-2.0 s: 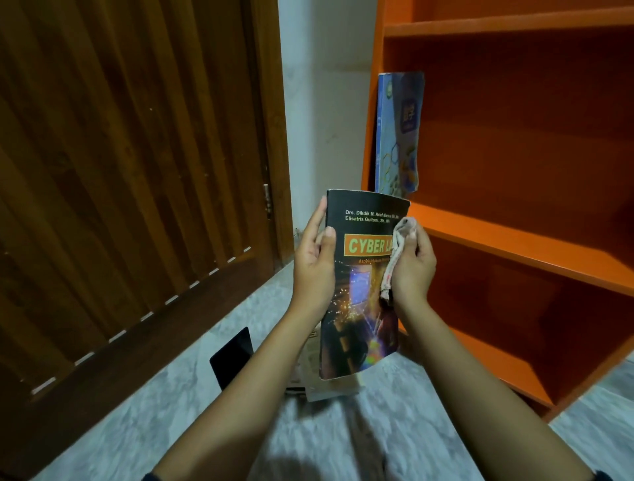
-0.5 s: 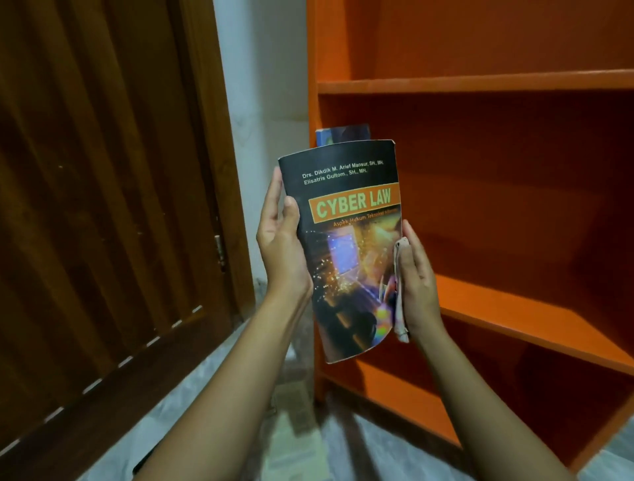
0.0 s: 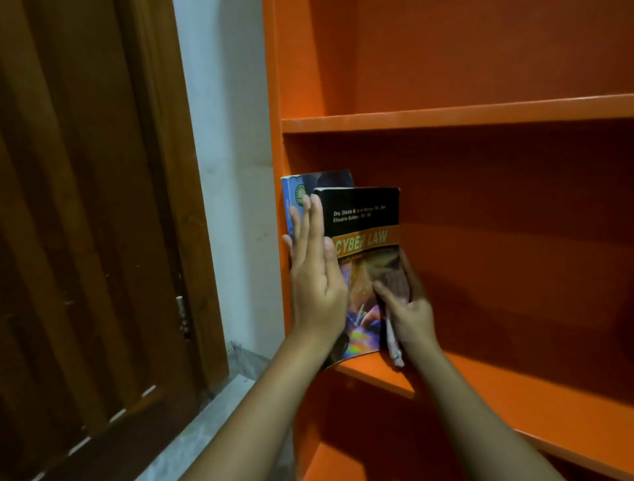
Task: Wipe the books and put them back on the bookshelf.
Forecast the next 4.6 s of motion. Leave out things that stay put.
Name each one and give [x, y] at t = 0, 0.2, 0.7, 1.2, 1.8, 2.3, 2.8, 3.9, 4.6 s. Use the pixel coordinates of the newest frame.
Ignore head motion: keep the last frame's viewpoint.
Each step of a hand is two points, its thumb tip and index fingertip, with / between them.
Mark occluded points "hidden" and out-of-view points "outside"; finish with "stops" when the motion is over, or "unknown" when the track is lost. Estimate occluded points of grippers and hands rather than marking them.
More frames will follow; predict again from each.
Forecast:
black Cyber Law book: [359, 273] [332, 274] [323, 265] [322, 266] [320, 284] stops
white cloth with red stripes: [393, 322] [376, 315] [372, 315] [342, 299] [335, 395] outside outside outside outside
left hand: [326, 238]/[308, 197] [306, 248]/[276, 211] [309, 245]/[291, 213] [307, 246]/[293, 210] [280, 320]/[273, 285] outside outside outside outside
right hand: [376, 284]/[382, 278] [354, 280]/[364, 252] [343, 258]/[345, 255] [331, 288]/[334, 267] [350, 370]/[353, 342] outside outside outside outside

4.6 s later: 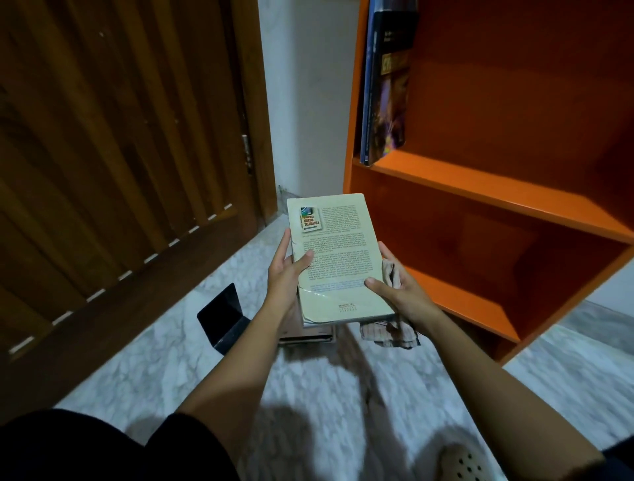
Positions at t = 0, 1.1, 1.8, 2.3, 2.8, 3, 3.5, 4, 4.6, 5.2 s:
white cloth with red stripes: [391, 322] [383, 205] [361, 239] [381, 261] [393, 287] [401, 269] [368, 266] [356, 252] [391, 171] [378, 222]
pale green Kompilasi Hukum Telematika book: [337, 258] [358, 269] [335, 241] [324, 221] [350, 222] [363, 218] [347, 240] [343, 204] [365, 243] [340, 216]
left hand: [317, 259]/[295, 232] [335, 248]/[329, 218] [309, 233]/[299, 210] [298, 222]/[281, 202] [312, 212]/[301, 186] [327, 216]/[311, 188] [347, 198]/[297, 175] [305, 184]/[271, 161] [327, 182]/[298, 145] [301, 162]/[268, 138]
right hand: [363, 283]/[374, 245] [342, 202]/[343, 170] [344, 249]/[332, 221] [351, 271]/[344, 241] [376, 247]/[394, 218] [380, 239]/[407, 206] [359, 276]/[357, 220] [328, 263]/[349, 216] [355, 164]/[365, 130] [342, 220]/[336, 188]

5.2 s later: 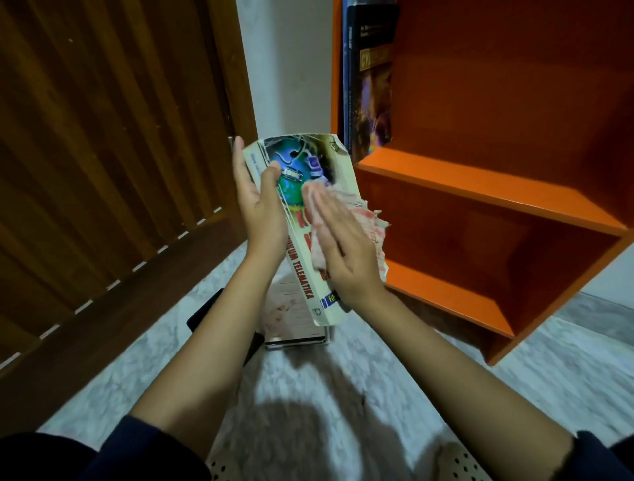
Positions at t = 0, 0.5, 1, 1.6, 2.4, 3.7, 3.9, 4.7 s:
white cloth with red stripes: [357, 226] [350, 256] [399, 220] [418, 118] [380, 120] [381, 120] [379, 125] [316, 278]
pale green Kompilasi Hukum Telematika book: [312, 223] [296, 199] [357, 163] [389, 102] [373, 99] [374, 97] [374, 96] [376, 144]
left hand: [274, 166]/[240, 143] [249, 154]/[216, 136] [331, 74]/[298, 39] [382, 38]/[355, 4] [371, 47]/[353, 15] [371, 67]/[362, 28] [364, 79]/[356, 41] [282, 314]/[269, 310]
right hand: [319, 225]/[312, 192] [327, 263]/[315, 232] [394, 148]/[394, 130] [410, 84]/[416, 72] [386, 88]/[385, 78] [391, 95]/[397, 76] [389, 100]/[397, 77] [307, 276]/[315, 282]

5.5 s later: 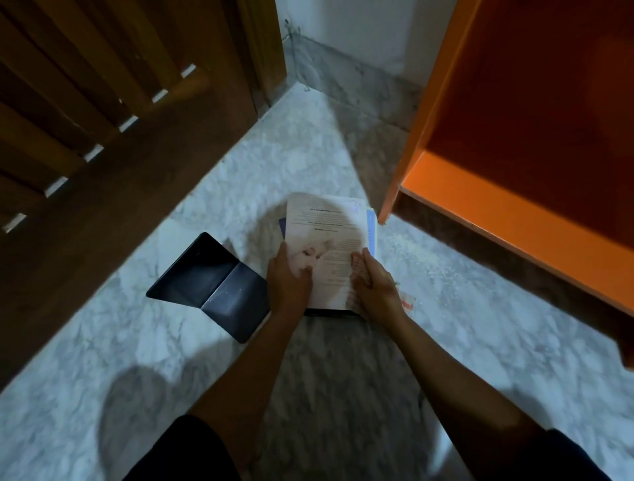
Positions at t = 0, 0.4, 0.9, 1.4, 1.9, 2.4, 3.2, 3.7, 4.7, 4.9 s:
white cloth with red stripes: [363, 278] [369, 279] [386, 265] [395, 283] [624, 424] outside outside [619, 268] outside outside
white Allah book with veiled face: [325, 253] [338, 253] [373, 270] hidden hidden hidden hidden hidden hidden hidden
left hand: [308, 265]/[284, 242] [323, 262]/[296, 237] [322, 244]/[313, 219] [328, 263]/[314, 222] [373, 319]/[354, 237] [384, 343]/[349, 203] [433, 377]/[391, 192] [340, 308]/[269, 146] unknown
right hand: [352, 267]/[355, 253] [362, 279]/[366, 254] [390, 245]/[370, 250] [368, 259]/[377, 219] [469, 416]/[435, 294] [448, 66]/outside outside outside outside unknown

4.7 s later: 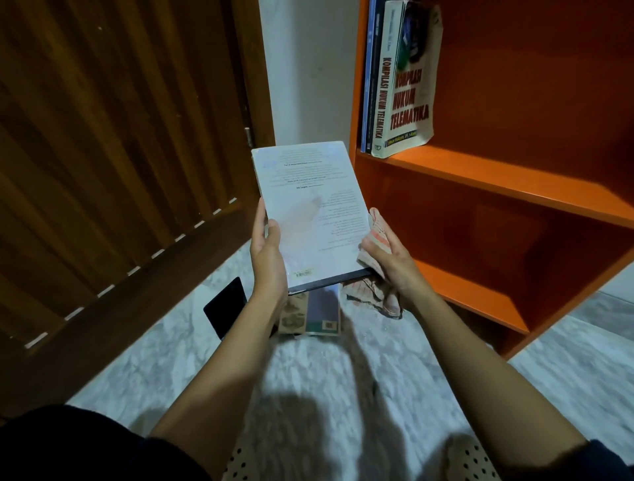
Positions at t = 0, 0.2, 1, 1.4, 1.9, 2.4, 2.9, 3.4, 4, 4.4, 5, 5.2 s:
white cloth with red stripes: [376, 268] [386, 253] [357, 259] [383, 244] [376, 161] [371, 212] [375, 254] [433, 169] [451, 90] [442, 75] [429, 94] [433, 99]
white Allah book with veiled face: [313, 215] [325, 205] [312, 226] [326, 209] [347, 225] [334, 208] [326, 192] [388, 166] [421, 94] [415, 85] [418, 80] [421, 78]
left hand: [275, 220]/[268, 199] [285, 212]/[273, 191] [309, 210]/[260, 198] [287, 182]/[260, 161] [301, 184]/[286, 163] [288, 178]/[272, 159] [278, 172]/[260, 157] [348, 124]/[328, 101] [408, 61]/[386, 25] [408, 56]/[387, 24] [414, 56]/[398, 22] [415, 58]/[398, 21]
right hand: [362, 240]/[371, 211] [368, 241]/[385, 204] [357, 270]/[337, 231] [344, 227]/[364, 192] [326, 151]/[324, 118] [316, 223]/[304, 193] [336, 263]/[324, 239] [447, 137]/[441, 122] [463, 60]/[460, 51] [454, 53]/[458, 37] [435, 84]/[439, 63] [443, 86]/[446, 68]

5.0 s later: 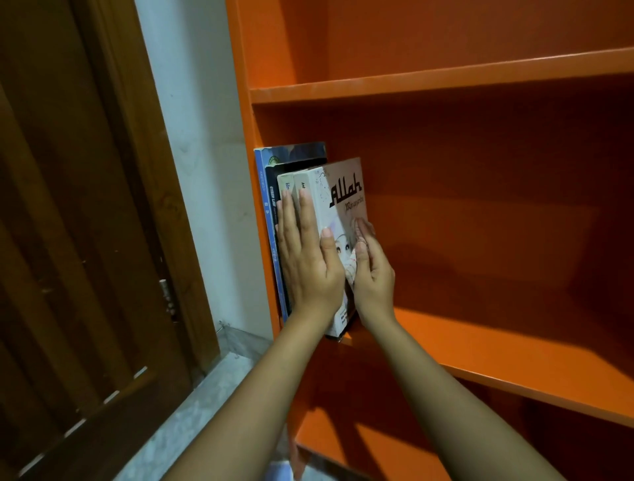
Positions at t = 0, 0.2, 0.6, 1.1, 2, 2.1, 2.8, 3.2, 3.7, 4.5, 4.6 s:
white cloth with red stripes: [355, 253] [360, 260] [357, 275] outside outside outside outside outside outside [274, 380] [308, 389]
thin illustrated book with blue panel: [279, 471] [279, 471] [279, 471] [279, 471] outside outside outside outside outside outside outside
left hand: [323, 225]/[296, 192] [324, 228]/[296, 191] [313, 244]/[291, 203] outside/[241, 473] outside outside outside outside/[176, 471] outside/[235, 480] outside outside
right hand: [358, 243]/[358, 221] [367, 246]/[366, 226] [365, 259]/[359, 236] outside/[305, 457] outside outside outside outside/[344, 420] [300, 467]/[308, 428] [269, 372]/[265, 337] [304, 383]/[297, 359]

